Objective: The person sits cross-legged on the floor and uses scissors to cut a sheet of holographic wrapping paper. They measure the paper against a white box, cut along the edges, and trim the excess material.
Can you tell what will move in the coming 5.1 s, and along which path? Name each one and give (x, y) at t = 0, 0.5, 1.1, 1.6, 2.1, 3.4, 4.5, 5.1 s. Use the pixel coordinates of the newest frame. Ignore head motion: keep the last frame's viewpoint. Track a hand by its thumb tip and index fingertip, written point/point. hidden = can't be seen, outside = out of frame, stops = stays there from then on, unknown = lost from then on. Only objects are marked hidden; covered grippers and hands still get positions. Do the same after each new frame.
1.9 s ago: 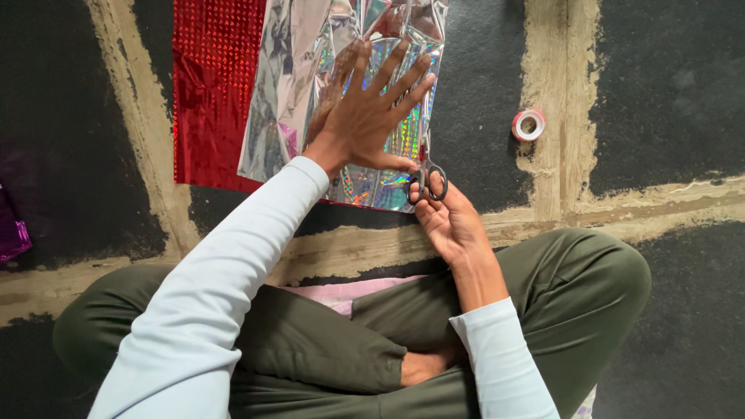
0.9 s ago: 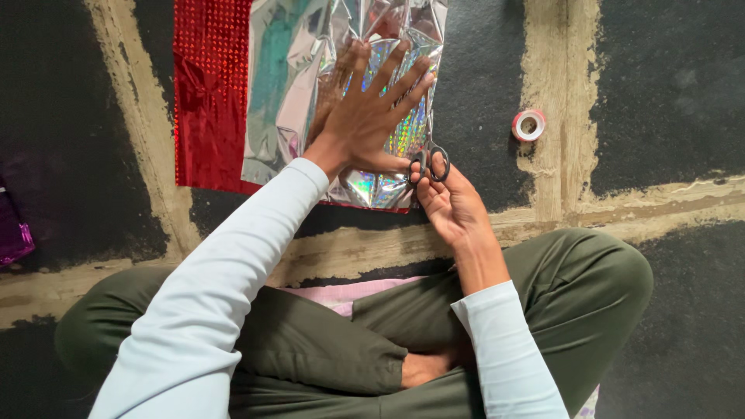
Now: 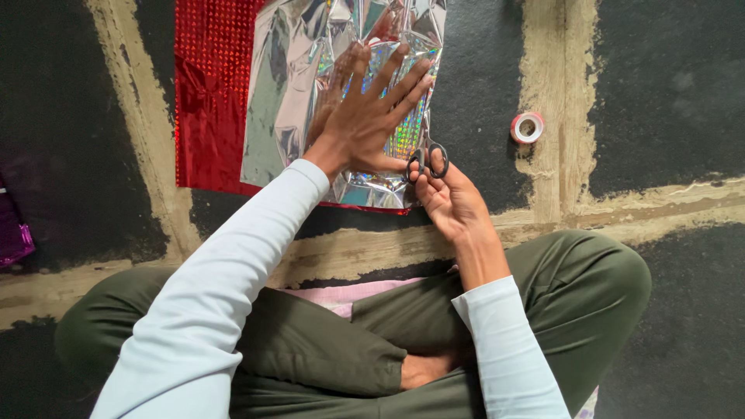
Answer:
black-handled scissors: (426, 145) (423, 143) (424, 144) (424, 143) (442, 171) (466, 173) stops
silver holographic wrapping paper: (340, 87) (335, 84) (336, 87) (337, 88) (334, 87) (330, 78) (300, 82) (300, 80)
left hand: (412, 170)/(427, 75) (411, 171)/(425, 74) (410, 173)/(426, 74) (407, 172)/(424, 74) (418, 179)/(427, 78) (419, 69)/(432, 15) (390, 83)/(388, 15) (397, 91)/(390, 14)
right hand: (438, 150)/(424, 156) (436, 149)/(425, 153) (437, 151)/(424, 153) (429, 149)/(425, 151) (439, 181)/(446, 174) (385, 188)/(395, 149) (373, 194)/(391, 156) (369, 186)/(388, 148)

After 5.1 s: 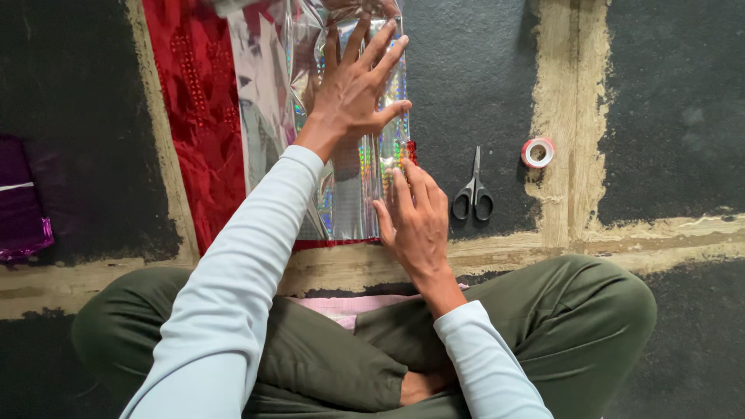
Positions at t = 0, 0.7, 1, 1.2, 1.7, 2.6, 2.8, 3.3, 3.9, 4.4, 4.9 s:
silver holographic wrapping paper: (314, 99) (311, 105) (311, 114) (315, 113) (317, 115) (319, 107) (319, 107) (319, 102) (308, 98) (311, 96) (318, 99)
left hand: (408, 112)/(405, 38) (410, 113)/(404, 40) (412, 113)/(405, 41) (413, 112)/(406, 41) (415, 114)/(406, 43) (414, 113)/(407, 38) (414, 113)/(407, 39) (413, 92)/(400, 21) (403, 56)/outside (400, 55)/outside (396, 40)/outside
right hand: (376, 204)/(397, 169) (385, 168)/(397, 137) (396, 159)/(399, 137) (399, 155)/(400, 140) (411, 119)/(426, 117) (419, 135)/(434, 137) (413, 137)/(436, 134) stops

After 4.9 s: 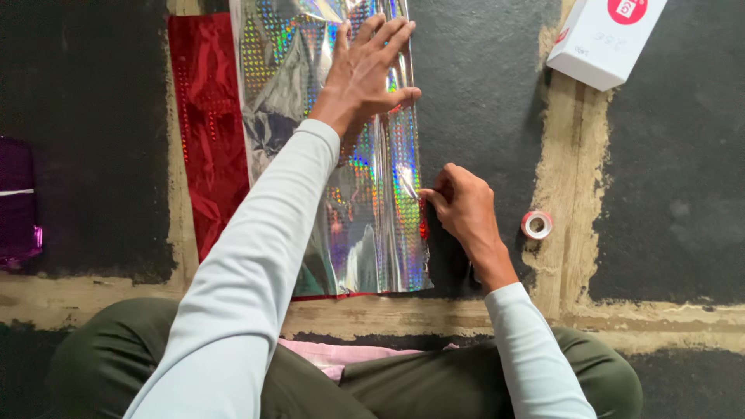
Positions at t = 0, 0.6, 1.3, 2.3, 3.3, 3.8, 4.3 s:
left hand: (416, 100)/(409, 24) (417, 86)/(409, 19) (418, 89)/(415, 28) (420, 101)/(406, 73) (413, 22)/outside unknown
right hand: (421, 192)/(444, 186) (424, 193)/(448, 188) (412, 185)/(423, 165) (411, 187)/(422, 168) (405, 181)/(417, 162) stops

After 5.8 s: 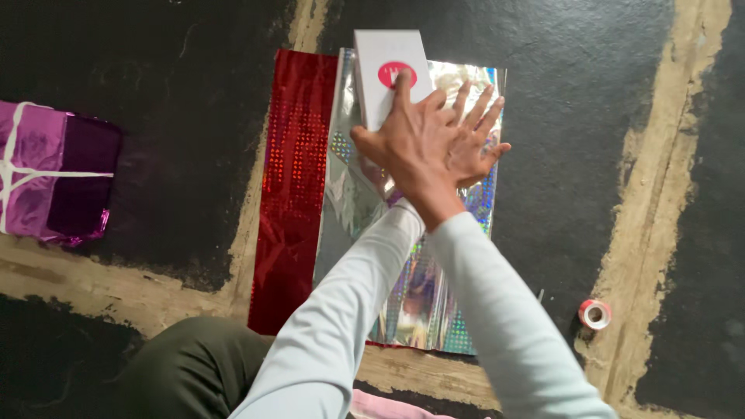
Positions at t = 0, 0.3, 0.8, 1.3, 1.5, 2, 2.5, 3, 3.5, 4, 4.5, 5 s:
black-handled scissors: (540, 298) (540, 298) (537, 337) (526, 313) (526, 305) (534, 307) (513, 315) (506, 309) (506, 304) (498, 309) (499, 311) (492, 315)
silver holographic wrapping paper: (407, 204) (412, 197) (418, 234) (418, 234) (418, 234) (418, 234) (418, 238) (420, 250) (415, 231) stops
white box with red logo: (393, 81) (393, 117) stops
left hand: (505, 148)/(499, 100) (510, 152)/(501, 98) (526, 181)/(514, 134) (490, 327)/(487, 280) (492, 331)/(490, 284) (497, 351)/(494, 301) (491, 352)/(492, 305) (489, 361)/(495, 313) (476, 307)/(489, 269) (477, 304)/(490, 264) (482, 314)/(479, 277) (461, 302)/(476, 273)
right hand: (363, 137)/(414, 71) (392, 141)/(463, 76) (548, 344)/(555, 340) (516, 316)/(544, 313) (520, 314)/(538, 303) (522, 317)/(535, 300) (509, 329)/(528, 322) (504, 325)/(521, 317) (512, 326)/(521, 315) (494, 325)/(509, 320) (504, 313)/(498, 314) (496, 316)/(487, 316)

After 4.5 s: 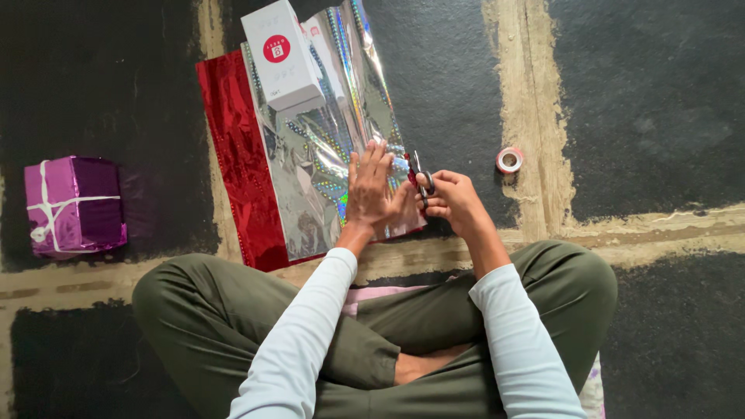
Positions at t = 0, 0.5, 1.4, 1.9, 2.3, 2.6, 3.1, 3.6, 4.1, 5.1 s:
left hand: (405, 183)/(390, 152) (386, 180)/(384, 148) (390, 184)/(389, 144) (389, 184)/(387, 142) (389, 182)/(386, 140) (388, 180)/(385, 140) (390, 183)/(387, 143) stops
right hand: (422, 177)/(424, 184) (416, 181)/(414, 187) (412, 180)/(413, 185) (411, 183)/(411, 185) (411, 185)/(410, 183) (410, 187)/(409, 182) (410, 178)/(412, 182) stops

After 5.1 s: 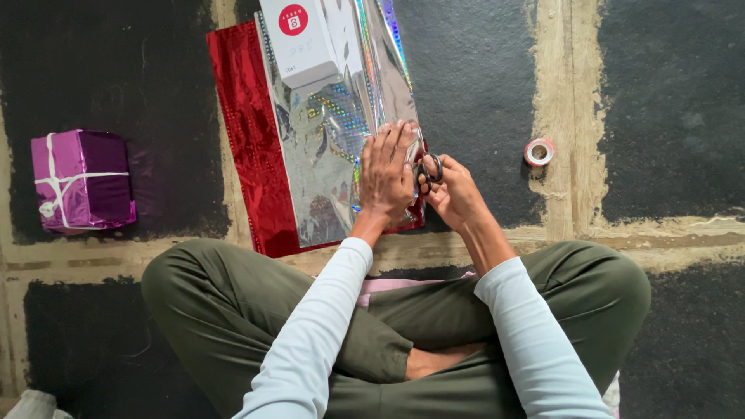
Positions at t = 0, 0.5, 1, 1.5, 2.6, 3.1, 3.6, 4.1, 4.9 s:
left hand: (408, 166)/(407, 125) (410, 168)/(407, 125) (409, 167)/(407, 125) (409, 162)/(409, 125) (410, 168)/(409, 127) (408, 171)/(406, 128) (410, 172)/(408, 128) (407, 162)/(406, 130) (408, 122)/(411, 83)
right hand: (429, 158)/(428, 164) (431, 155)/(426, 160) (427, 159)/(428, 164) (429, 161)/(425, 164) (429, 165)/(423, 168) (432, 156)/(413, 163) (432, 152)/(417, 160) stops

